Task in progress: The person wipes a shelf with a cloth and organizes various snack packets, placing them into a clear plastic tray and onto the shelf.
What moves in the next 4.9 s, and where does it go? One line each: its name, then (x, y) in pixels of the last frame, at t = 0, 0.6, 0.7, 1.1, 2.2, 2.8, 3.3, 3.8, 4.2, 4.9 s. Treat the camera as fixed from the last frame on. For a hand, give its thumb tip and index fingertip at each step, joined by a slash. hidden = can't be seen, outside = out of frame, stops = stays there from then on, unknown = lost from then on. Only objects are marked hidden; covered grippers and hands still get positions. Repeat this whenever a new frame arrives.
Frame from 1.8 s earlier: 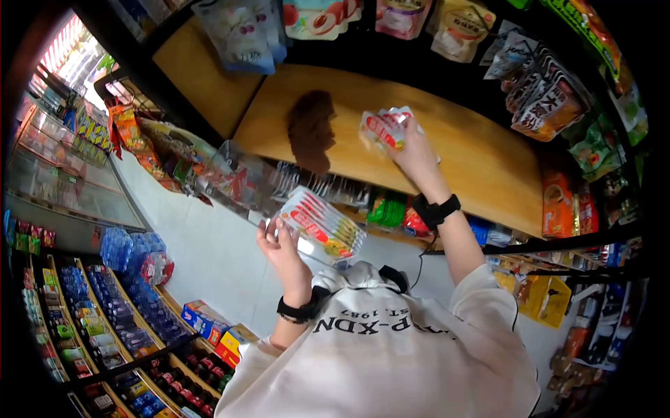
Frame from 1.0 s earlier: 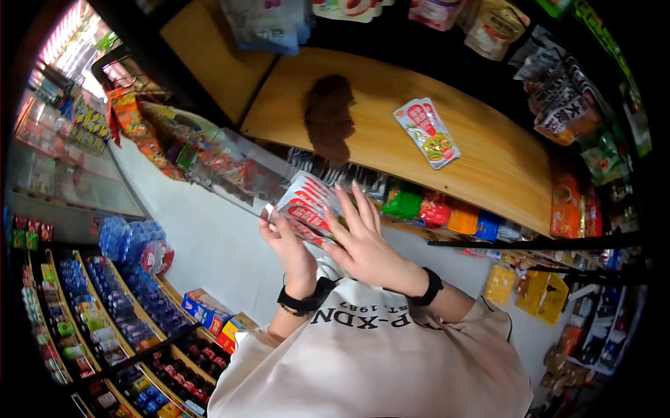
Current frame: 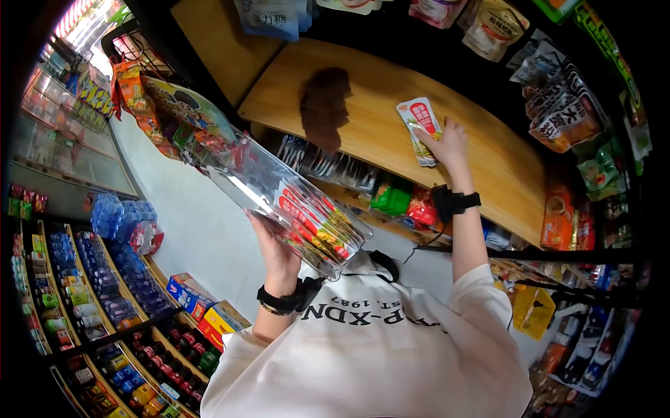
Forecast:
clear plastic tray of red-and-white snack packets: (294, 206) (336, 250) (343, 255) (374, 261) (386, 240) (382, 252) (443, 329) (488, 333) (513, 315) (527, 267)
small stack of red-and-white snack packets: (421, 130) (442, 168) (444, 222) (447, 256) (392, 202) (399, 217) (465, 311) (511, 317) (532, 297) hidden
left hand: (244, 210)/(268, 192) (315, 258)/(328, 241) (335, 263)/(332, 243) (371, 275)/(352, 258) (385, 243)/(365, 228) (372, 258)/(360, 239) (439, 332)/(431, 318) (492, 338)/(479, 322) (491, 331)/(491, 320) (508, 304)/(504, 295)
right hand: (420, 128)/(448, 114) (437, 172)/(434, 159) (445, 223)/(427, 207) (449, 257)/(433, 239) (430, 241)/(430, 203) (431, 304)/(418, 273) (466, 361)/(456, 346) (480, 370)/(481, 356) (508, 348)/(506, 335) (537, 278)/(532, 267)

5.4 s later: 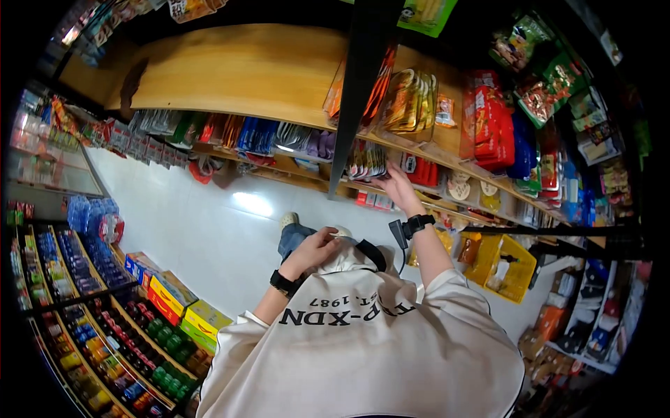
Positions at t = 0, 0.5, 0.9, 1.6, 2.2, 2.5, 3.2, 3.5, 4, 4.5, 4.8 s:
clear plastic tray of red-and-white snack packets: (366, 162) (365, 160) (363, 156) (367, 154) (369, 158) (386, 170) (381, 170) (381, 170) hidden hidden hidden
left hand: (337, 239)/(336, 232) (344, 240)/(341, 231) (348, 240)/(344, 234) (345, 239)/(342, 233) (340, 237)/(336, 227) (338, 235)/(335, 226) (326, 239)/(324, 230) (303, 232)/(303, 222) (165, 221)/(171, 235) (136, 130)/(135, 125) (132, 89)/(123, 81)
right hand: (389, 161)/(381, 151) (381, 146)/(381, 140) (380, 145)/(378, 139) (383, 157)/(381, 146) (384, 154)/(382, 151) (406, 178)/(400, 172) (402, 172)/(404, 167) (364, 196)/(371, 202) (213, 181)/(225, 192) (235, 180)/(236, 176) (208, 161)/(207, 158)

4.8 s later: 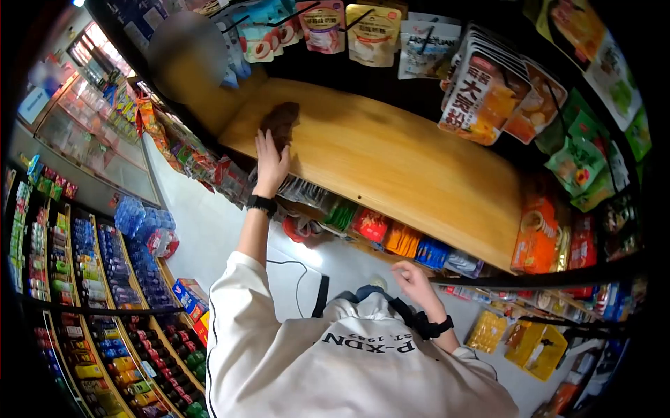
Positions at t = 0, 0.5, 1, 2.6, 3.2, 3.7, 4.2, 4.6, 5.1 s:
brown cloth: (278, 124) (312, 138) (321, 150) (489, 187) (330, 121) (272, 107) (246, 127) (337, 158) (441, 177)
left hand: (287, 145)/(272, 127) (310, 163)/(308, 145) (264, 155)/(270, 156) (280, 132)/(283, 129) (259, 149)/(262, 147) (210, 170)/(215, 168) (235, 179)/(242, 178) (278, 194)/(282, 195) (272, 187)/(278, 188)
right hand: (395, 273)/(392, 269) (315, 180)/(316, 165) (294, 158)/(304, 142) (485, 164)/(490, 160) (305, 111)/(321, 94) (250, 91)/(257, 78) (227, 147)/(229, 130) (312, 169)/(322, 151) (426, 160)/(452, 148)

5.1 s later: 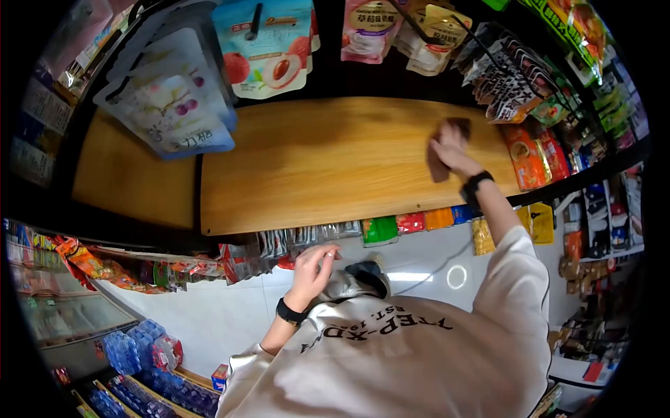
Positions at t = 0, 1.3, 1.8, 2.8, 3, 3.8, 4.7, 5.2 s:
brown cloth: (446, 148) (506, 178) (476, 136) (290, 151) (245, 169) (213, 206) (515, 187) (506, 161)
left hand: (330, 250)/(336, 247) (444, 242)/(446, 243) (453, 225)/(453, 224) (355, 259)/(358, 253) (317, 265)/(319, 258) (304, 300)/(306, 292) (443, 284)/(447, 280) (467, 273)/(469, 268)
right hand: (431, 139)/(444, 119) (498, 179)/(503, 166) (473, 118)/(477, 110) (272, 163)/(262, 135) (223, 167)/(214, 142) (219, 235)/(200, 223) (511, 205)/(510, 186) (512, 151)/(511, 141)

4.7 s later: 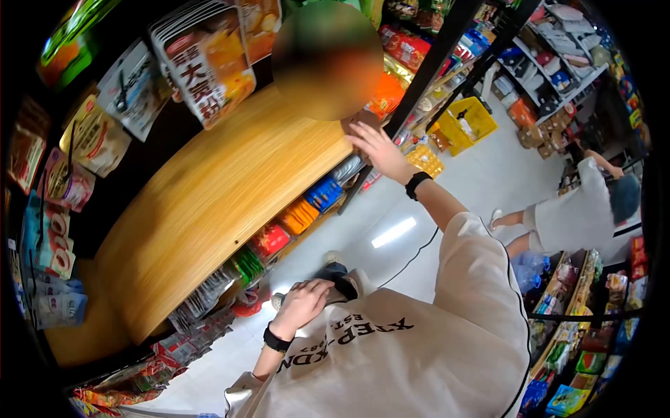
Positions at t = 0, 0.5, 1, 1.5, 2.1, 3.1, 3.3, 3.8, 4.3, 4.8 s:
brown cloth: (360, 129) (325, 112) (249, 116) (183, 126) (114, 225) (186, 130) (209, 114) (284, 73) (217, 117) (159, 170)
left hand: (325, 291)/(330, 283) (353, 262)/(354, 254) (312, 279)/(309, 271) (167, 297)/(164, 290) (135, 297)/(127, 295) stops
right hand: (372, 150)/(350, 134) (324, 96)/(319, 85) (266, 45)/(270, 39) (170, 123)/(180, 95) (121, 228)/(102, 228) (204, 137)/(186, 138) (240, 111)/(222, 98) (274, 75)/(291, 47) (244, 87)/(254, 75) (138, 170)/(172, 141)

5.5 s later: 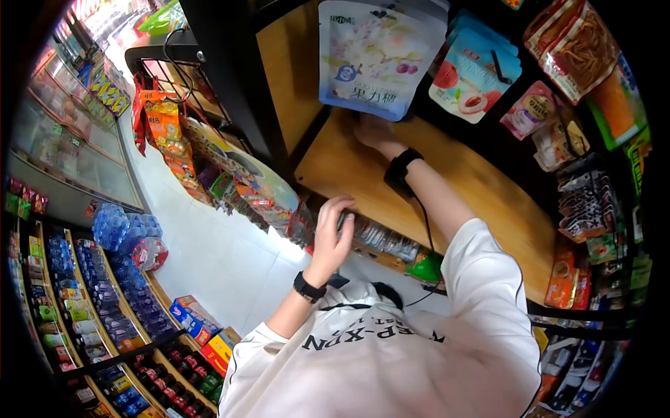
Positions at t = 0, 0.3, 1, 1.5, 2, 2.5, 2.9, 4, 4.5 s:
brown cloth: (361, 125) (370, 156) (544, 270) (539, 269) (586, 277) (569, 268) (569, 268) hidden hidden
clear plastic tray of blue-and-silver snack packets: hidden (341, 224) (341, 224) (341, 224) (341, 224) (341, 224) (337, 223) (347, 303) (386, 209)
left hand: (351, 215)/(350, 203) (333, 219)/(333, 206) (323, 236)/(328, 234) (319, 235)/(322, 232) (362, 256)/(364, 249) (334, 248)/(330, 244) (323, 228)/(320, 228) (310, 361)/(296, 329) (353, 245)/(341, 215)
right hand: (350, 118)/(353, 101) (357, 183)/(348, 169) (557, 265)/(566, 262) (535, 266)/(541, 266) (586, 274)/(593, 273) (550, 286)/(555, 274) (522, 298)/(523, 289) (410, 298)/(412, 246) (409, 199)/(413, 177)

